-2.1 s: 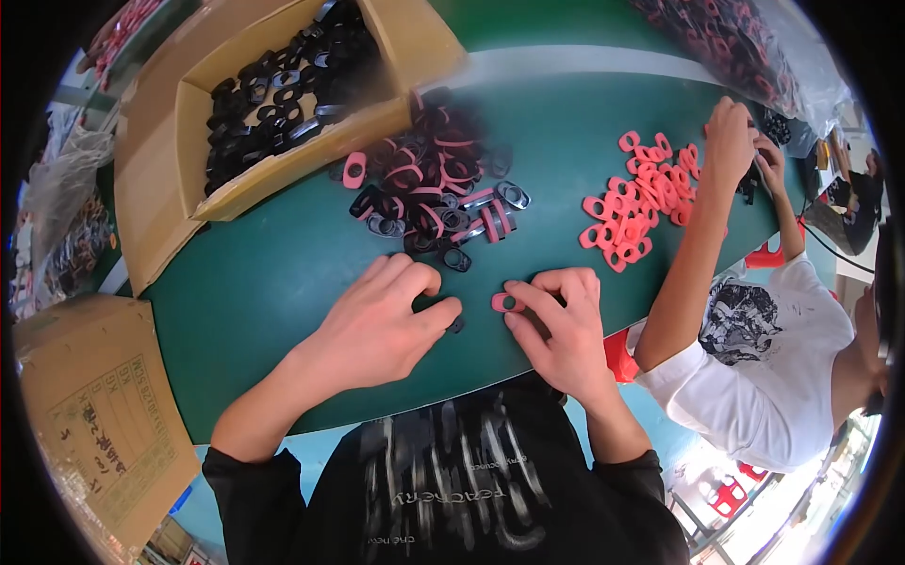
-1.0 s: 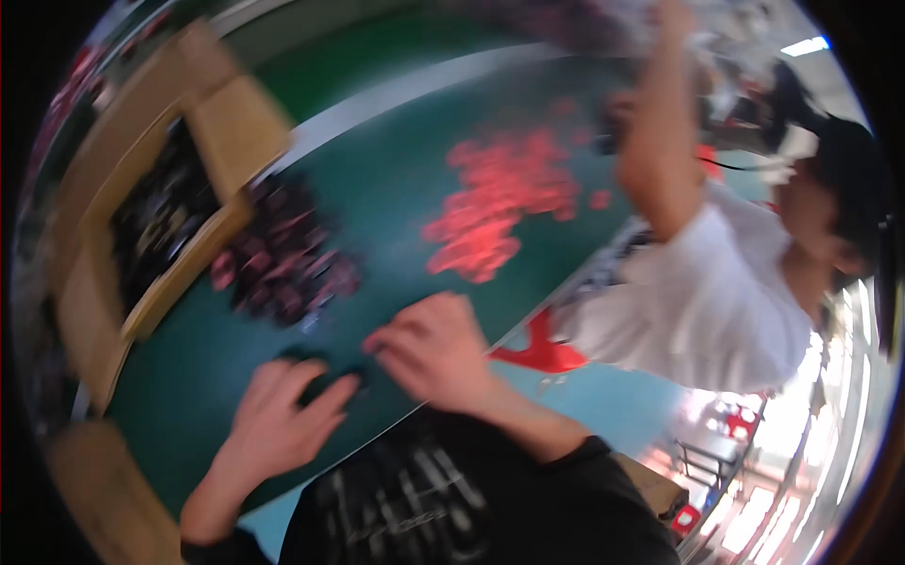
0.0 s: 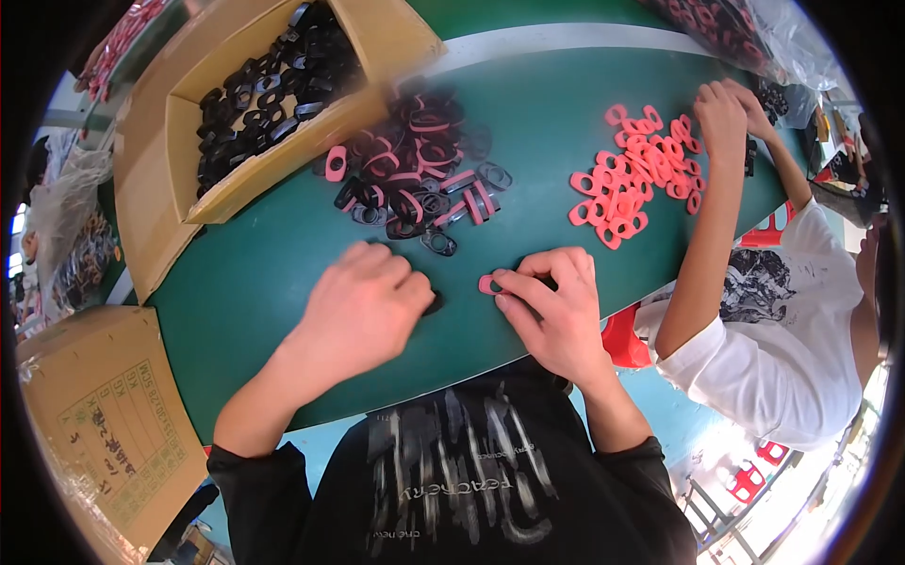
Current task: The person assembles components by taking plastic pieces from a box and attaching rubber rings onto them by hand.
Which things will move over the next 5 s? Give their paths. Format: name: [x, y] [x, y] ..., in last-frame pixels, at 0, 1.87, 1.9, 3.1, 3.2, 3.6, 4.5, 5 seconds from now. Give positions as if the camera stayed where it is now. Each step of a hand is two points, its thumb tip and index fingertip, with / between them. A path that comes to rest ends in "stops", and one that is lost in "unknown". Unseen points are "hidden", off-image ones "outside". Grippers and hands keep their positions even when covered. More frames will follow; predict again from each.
pink rubber ring: [492, 285] [542, 276] [542, 278] [516, 276] stops
pink rubber ring: hidden hidden hidden [527, 247] [455, 338] [442, 342] stops
black oval plastic piece: [431, 301] [501, 287] [501, 287] hidden hidden hidden hidden hidden
black oval plastic piece: hidden hidden hidden hidden hidden hidden [421, 281] [399, 297]
left hand: [421, 299]/[397, 302] [485, 303]/[495, 282] [485, 303]/[496, 282] [268, 114]/[266, 102] [278, 112]/[277, 100] [304, 100]/[301, 88] [419, 290]/[426, 259] [382, 315]/[392, 276]
right hand: [506, 297]/[501, 276] [548, 268]/[550, 256] [544, 274]/[546, 262] [535, 263]/[530, 257] [471, 332]/[469, 327] [449, 353]/[443, 341] [507, 240]/[474, 236] [569, 283]/[563, 258]

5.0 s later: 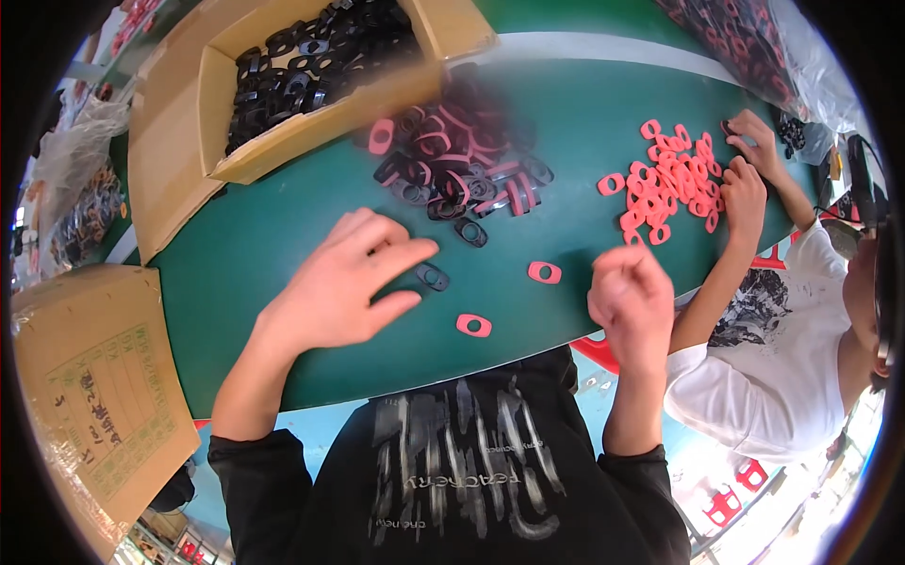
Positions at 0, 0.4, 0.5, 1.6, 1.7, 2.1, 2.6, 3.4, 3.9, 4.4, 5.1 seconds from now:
pink rubber ring: [474, 325] [480, 308] [486, 302] [492, 297] [492, 297] [492, 297] hidden hidden hidden hidden hidden
pink rubber ring: [611, 184] [611, 184] [611, 184] [611, 184] [611, 184] [611, 184] [611, 184] [611, 184] [611, 184] [611, 184] [571, 210]
black oval plastic piece: [431, 277] [444, 280] [440, 265] [443, 290] [444, 288] [486, 296] [491, 302] [496, 298] [499, 281] [501, 282] hidden
black oval plastic piece: hidden hidden hidden [601, 269] [604, 267] [592, 268] [585, 273] [588, 275] [553, 266] [549, 268] hidden
left hand: [410, 294]/[428, 255] [439, 289]/[432, 280] [432, 274]/[415, 274] [430, 314]/[442, 280] [428, 312]/[440, 279] [462, 308]/[478, 285] [470, 312]/[485, 295] [486, 314]/[488, 296] [492, 299]/[500, 270] [488, 299]/[497, 275] [319, 57]/[303, 22]
right hand: [598, 281]/[594, 257] [487, 320]/[493, 302] [492, 315]/[499, 298] [590, 266]/[596, 242] [592, 272]/[601, 239] [602, 282]/[611, 261] [586, 298]/[597, 262] [586, 292]/[594, 262] [552, 281]/[557, 256] [555, 284]/[557, 260] [583, 220]/[585, 207]

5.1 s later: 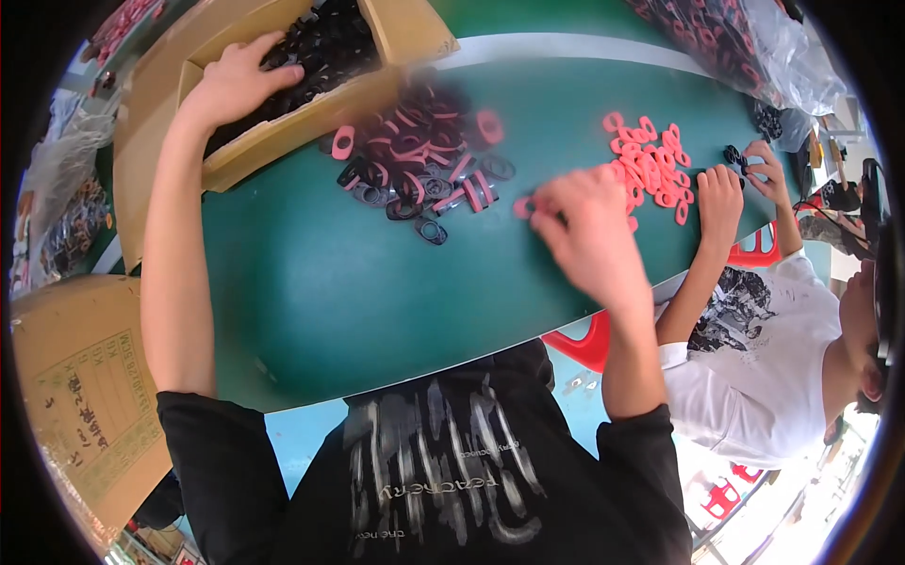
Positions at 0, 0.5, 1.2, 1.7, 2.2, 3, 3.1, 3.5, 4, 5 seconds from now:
pink rubber ring: [529, 208] [461, 279] [461, 285] [462, 284] [463, 282] [468, 285] [479, 280] [480, 282] hidden hidden
black oval plastic piece: hidden hidden [254, 30] [449, 213] [394, 285] [401, 281] [398, 275] [410, 283] [486, 283] hidden
black oval plastic piece: hidden hidden hidden hidden hidden hidden hidden [580, 278] [616, 273] hidden
left hand: [286, 68]/[273, 34] [305, 76]/[292, 50] [270, 40]/[259, 21] [471, 274]/[474, 239] [396, 299]/[378, 278] [395, 278]/[367, 279] [383, 267]/[364, 265] [405, 302]/[412, 269] [470, 298]/[486, 275] [496, 180]/[484, 153]
right hand: [544, 218]/[545, 204] [473, 293]/[474, 272] [502, 250]/[508, 214] [507, 177]/[426, 174] [477, 285]/[489, 262] [479, 297]/[475, 277] [486, 295]/[485, 268] [544, 275]/[558, 250] [624, 272]/[616, 256] [514, 236]/[505, 222]

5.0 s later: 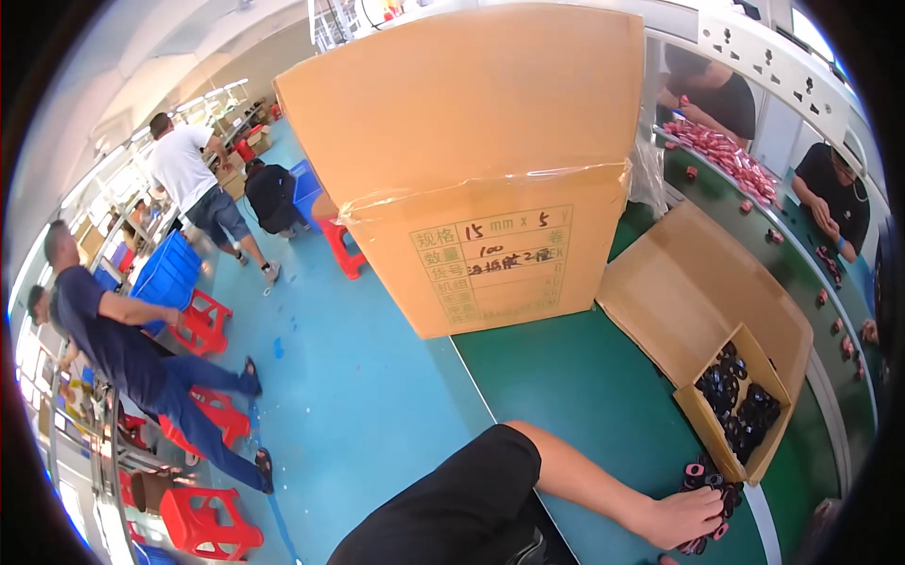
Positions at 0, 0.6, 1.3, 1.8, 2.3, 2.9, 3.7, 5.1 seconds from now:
pink rubber ring: hidden hidden outside outside outside outside outside [648, 543]
black oval plastic piece: hidden hidden outside [644, 564] outside [635, 562] [635, 555] hidden
left hand: [684, 543]/[699, 530] outside outside/[658, 561] [647, 563]/[653, 558] outside [622, 560]/[642, 557] [623, 554]/[637, 552] [619, 551]/[626, 549]
right hand: outside/[656, 558] outside outside outside outside outside outside [635, 544]/[647, 549]

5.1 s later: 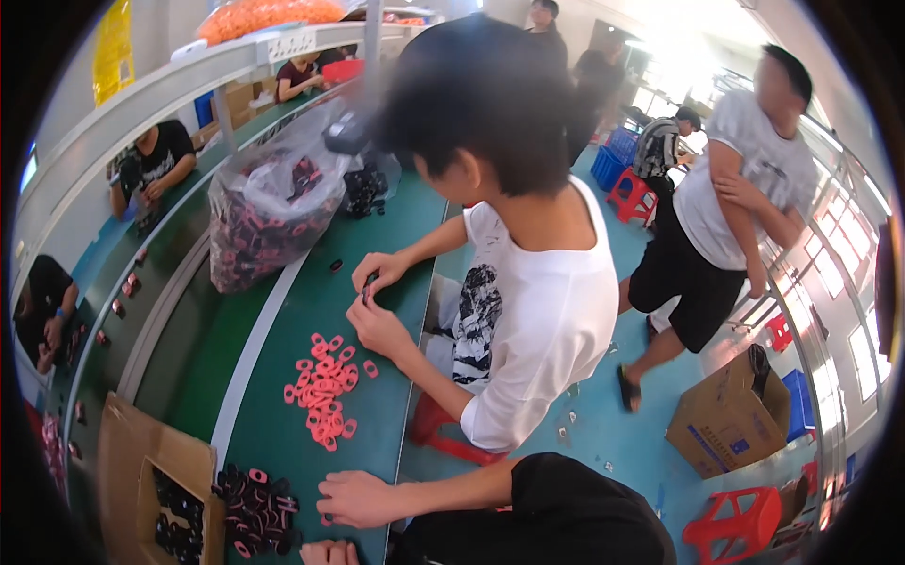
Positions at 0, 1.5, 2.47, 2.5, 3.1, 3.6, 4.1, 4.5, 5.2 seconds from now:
pink rubber ring: [327, 518] [346, 514] hidden hidden hidden hidden hidden hidden hidden
pink rubber ring: hidden hidden [340, 484] [341, 484] [346, 484] [346, 484] hidden hidden [329, 518]
black oval plastic piece: hidden [334, 542] [346, 510] [345, 510] [347, 514] [347, 517] hidden hidden hidden
left hand: [350, 544]/[344, 541] [345, 553]/[330, 547] [354, 519]/[338, 505] [354, 520]/[338, 506] [355, 525]/[340, 512] [355, 528]/[341, 517] [246, 536]/[222, 517] [348, 537]/[332, 517] [360, 562]/[351, 556]
right hand: [338, 522]/[333, 507] [344, 467]/[333, 450] [362, 483]/[346, 472] [362, 482]/[346, 472] [361, 483]/[345, 474] [360, 484]/[350, 473] [319, 512]/[305, 501] [344, 530]/[306, 503] [349, 521]/[332, 517]

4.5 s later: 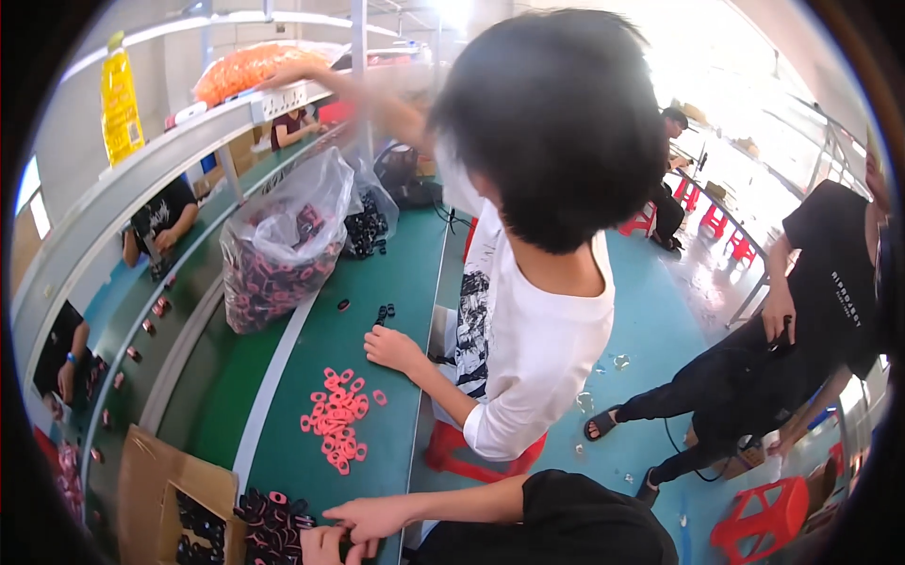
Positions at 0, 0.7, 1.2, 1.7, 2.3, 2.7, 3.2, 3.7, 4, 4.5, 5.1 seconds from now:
pink rubber ring: hidden hidden [341, 463] [341, 463] [344, 460] [360, 503] [361, 505] [361, 506] [364, 505] hidden hidden
black oval plastic piece: hidden hidden [363, 561] [363, 564] [360, 547] [357, 536] [358, 534] [359, 534] [358, 533] hidden hidden
left hand: [358, 545]/[343, 526] outside outside/[355, 558] outside [367, 556]/[349, 550] [365, 546]/[347, 539] [365, 545]/[348, 537] [365, 546]/[352, 541] [363, 541]/[351, 530] [269, 522]/[252, 510] [213, 551]/[200, 543]
right hand: [356, 541]/[321, 516] [362, 533]/[346, 529] [369, 525]/[351, 518] [372, 527]/[352, 521] [359, 462]/[344, 450] [376, 495]/[367, 492] [380, 503]/[366, 496] [381, 502]/[362, 495] [381, 504]/[369, 498] [342, 525]/[340, 521] [340, 523]/[337, 517]

